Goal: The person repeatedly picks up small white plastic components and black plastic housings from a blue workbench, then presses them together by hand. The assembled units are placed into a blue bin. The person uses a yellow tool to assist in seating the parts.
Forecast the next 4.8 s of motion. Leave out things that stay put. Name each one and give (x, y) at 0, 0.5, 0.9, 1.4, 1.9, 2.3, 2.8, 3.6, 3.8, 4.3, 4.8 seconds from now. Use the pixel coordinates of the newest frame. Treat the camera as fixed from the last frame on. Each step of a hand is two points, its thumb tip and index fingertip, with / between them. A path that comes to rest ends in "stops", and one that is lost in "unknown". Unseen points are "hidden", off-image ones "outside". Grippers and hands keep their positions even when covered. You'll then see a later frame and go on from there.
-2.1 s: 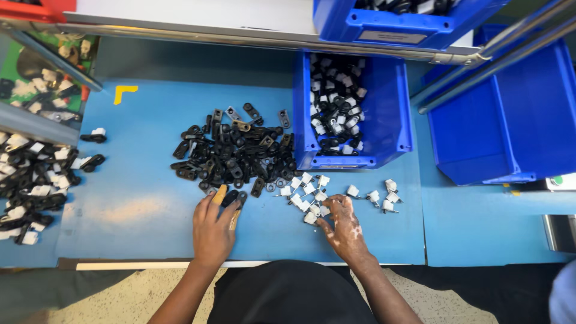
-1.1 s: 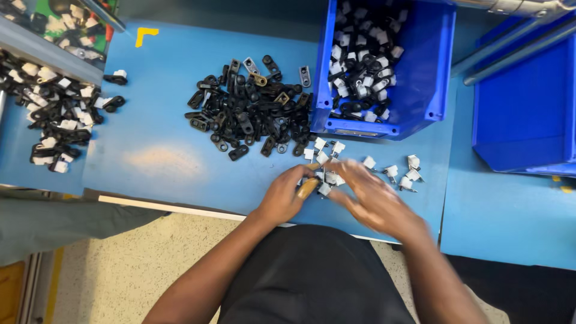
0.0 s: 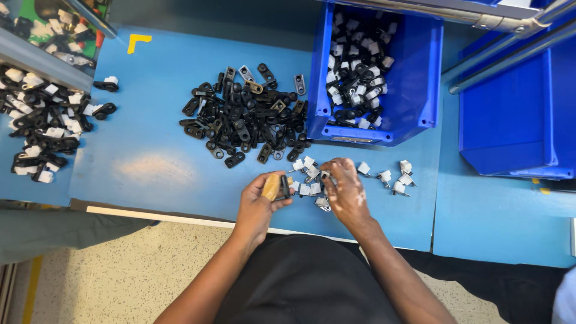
black plastic housing: (284, 187) (310, 195) (310, 192) (323, 194) (326, 205) (324, 215) (329, 207) (329, 229) (322, 217) (310, 203) hidden
white plastic component with metal pin: (324, 177) (331, 184) (330, 192) (333, 193) (339, 199) (348, 223) (348, 218) (323, 245) (313, 236) (304, 225) (353, 103)
pile of black plastic housings: (245, 115) (245, 115) (245, 115) (245, 115) (245, 115) (245, 115) (245, 115) (245, 115) (245, 115) (245, 115) (231, 109)
left hand: (276, 186)/(284, 175) (304, 194)/(312, 188) (305, 186)/(314, 191) (318, 206)/(321, 183) (308, 204)/(314, 187) (315, 218)/(311, 202) (319, 218)/(311, 202) (309, 222)/(317, 205) (304, 219)/(310, 201) (289, 208)/(293, 188) (225, 144)/(225, 118)
right hand: (326, 180)/(324, 170) (329, 192)/(328, 175) (334, 197)/(334, 181) (331, 205)/(336, 183) (331, 209)/(348, 191) (327, 228)/(339, 214) (333, 219)/(342, 208) (305, 259)/(339, 235) (297, 245)/(324, 225) (286, 235)/(314, 212) (361, 147)/(390, 133)

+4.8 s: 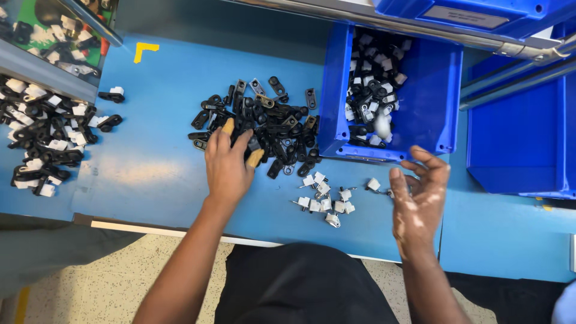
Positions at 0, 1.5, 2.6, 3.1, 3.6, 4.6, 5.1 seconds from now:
black plastic housing: hidden hidden hidden hidden hidden (287, 203) (313, 220)
white plastic component with metal pin: hidden hidden hidden hidden hidden (348, 251) (344, 221)
pile of black plastic housings: (259, 126) (265, 139) (279, 137) (290, 139) (290, 146) (329, 153) (329, 153)
left hand: (248, 158)/(249, 133) (190, 128)/(186, 117) (245, 100)/(243, 95) (257, 167)/(254, 159) (271, 175)/(267, 171) (281, 200)/(287, 188) (310, 218)/(317, 201)
right hand: (392, 169)/(418, 155) (335, 186)/(319, 171) (335, 193)/(335, 182) (335, 194)/(337, 182) (319, 200)/(322, 187) (343, 266)/(340, 254) (347, 229)/(345, 216)

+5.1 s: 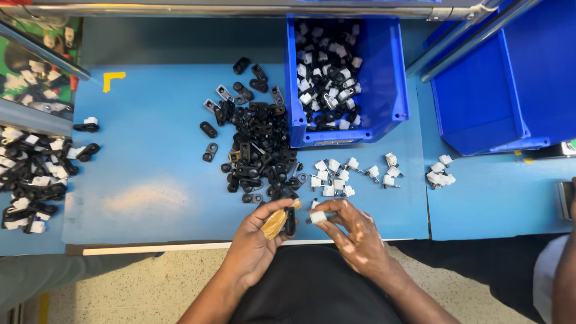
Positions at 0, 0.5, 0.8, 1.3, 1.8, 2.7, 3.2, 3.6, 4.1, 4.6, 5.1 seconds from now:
black plastic housing: (289, 221) (296, 230) (309, 227) (304, 229) (309, 223) (308, 218) (311, 221) hidden hidden hidden hidden
white plastic component with metal pin: (318, 217) (316, 218) (315, 218) (315, 218) (332, 231) (312, 232) (313, 234) hidden hidden hidden hidden
black plastic housing: hidden hidden hidden hidden hidden hidden hidden (266, 221) (273, 211) (301, 223) (311, 226)
left hand: (286, 220)/(290, 201) (293, 222)/(302, 216) (301, 232)/(305, 212) (302, 216)/(294, 205) (300, 228)/(288, 214) (295, 207)/(295, 196) (287, 219)/(299, 196) (270, 230)/(261, 215) (265, 211)/(267, 203) (293, 215)/(300, 206) (298, 225)/(295, 205)
right hand: (322, 224)/(319, 211) (313, 229)/(307, 222) (314, 226)/(315, 209) (311, 227)/(324, 212) (315, 231)/(321, 221) (302, 246)/(318, 219) (307, 252)/(325, 224) (332, 187)/(340, 169) (324, 203)/(317, 193) (314, 217)/(315, 203) (314, 219)/(311, 204)

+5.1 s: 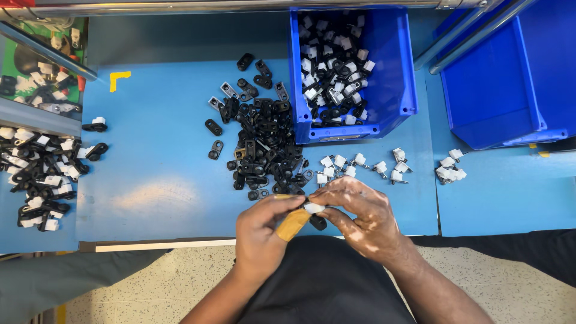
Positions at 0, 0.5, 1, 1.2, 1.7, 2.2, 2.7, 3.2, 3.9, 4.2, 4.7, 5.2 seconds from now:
black plastic housing: (316, 220) (312, 215) (306, 219) (313, 211) (315, 208) (323, 211) (323, 202) (319, 210) (346, 243) hidden hidden hidden
white plastic component with metal pin: (314, 208) (319, 203) (316, 213) (324, 202) (324, 209) (344, 209) (344, 215) (324, 224) (330, 249) hidden hidden hidden
black plastic housing: hidden hidden hidden hidden hidden hidden hidden hidden hidden (280, 190) (277, 186) (295, 196)
white plastic component with metal pin: hidden hidden hidden hidden hidden hidden hidden hidden hidden hidden (322, 174) (322, 192)
left hand: (302, 219)/(300, 198) (301, 206)/(305, 191) (303, 217)/(301, 199) (312, 223)/(308, 198) (311, 209)/(300, 189) (309, 216)/(301, 196) (309, 214)/(296, 203) (305, 203)/(303, 187) (291, 214)/(294, 201) (289, 211)/(284, 196) (272, 197)/(276, 171) (289, 215)/(296, 184)
right hand: (319, 213)/(316, 198) (321, 212)/(325, 197) (319, 220)/(318, 203) (323, 218)/(325, 192) (315, 223)/(332, 204) (328, 218)/(349, 196) (325, 217)/(330, 212) (309, 238)/(331, 213) (326, 246)/(329, 221) (335, 190)/(337, 173) (317, 186)/(312, 177) (328, 200)/(326, 184)

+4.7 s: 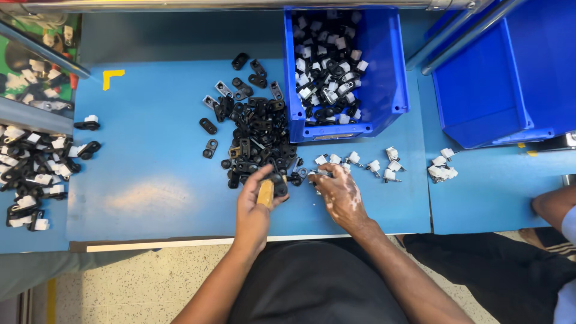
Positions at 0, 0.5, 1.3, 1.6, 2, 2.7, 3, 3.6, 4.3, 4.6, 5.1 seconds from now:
black plastic housing: (277, 185) (295, 195) (304, 228) (311, 223) (319, 229) (328, 206) (332, 212) (321, 201) (323, 200) (323, 210) hidden
white plastic component with metal pin: (322, 174) (322, 192) (312, 210) (319, 215) (323, 217) (335, 215) (341, 221) (348, 214) (314, 220) (322, 225) hidden
left hand: (272, 196)/(276, 170) (289, 215)/(296, 183) (300, 222)/(306, 207) (306, 230)/(306, 211) (310, 226)/(312, 206) (319, 222)/(314, 194) (329, 217)/(318, 207) (313, 204)/(304, 187) (306, 205)/(304, 188) (298, 208)/(307, 185) (294, 188)/(294, 171)
right hand: (317, 186)/(312, 177) (328, 200)/(326, 183) (319, 225)/(317, 218) (319, 227)/(320, 203) (326, 229)/(327, 205) (334, 230)/(346, 208) (330, 232)/(347, 211) (324, 221)/(332, 211) (307, 233)/(330, 212) (305, 236)/(333, 214) (337, 187)/(341, 169)

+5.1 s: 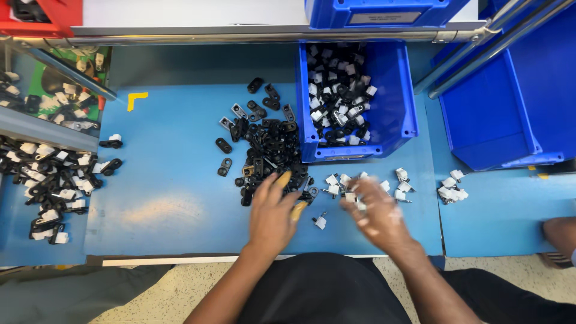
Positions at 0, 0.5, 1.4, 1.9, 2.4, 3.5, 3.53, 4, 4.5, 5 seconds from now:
black plastic housing: hidden (297, 201) (314, 227) (325, 230) (322, 233) (326, 225) (328, 221) (332, 227) (326, 236) (328, 251)
white plastic component with metal pin: (320, 222) (338, 201) (335, 224) (334, 222) (335, 223) (339, 224) (339, 226) (353, 245) (333, 254) (330, 269)
left hand: (298, 206)/(298, 190) (290, 198)/(295, 184) (308, 221)/(316, 216) (321, 239)/(320, 222) (316, 231)/(319, 212) (314, 232)/(311, 210) (317, 234)/(311, 210) (328, 236)/(313, 216) (314, 225)/(311, 213) (307, 240)/(315, 224)
right hand: (340, 204)/(344, 187) (339, 205)/(332, 201) (335, 224)/(332, 217) (331, 232)/(331, 210) (333, 234)/(340, 216) (329, 236)/(348, 216) (329, 237)/(345, 217) (327, 243)/(340, 237) (320, 259)/(338, 237) (313, 277)/(338, 255)

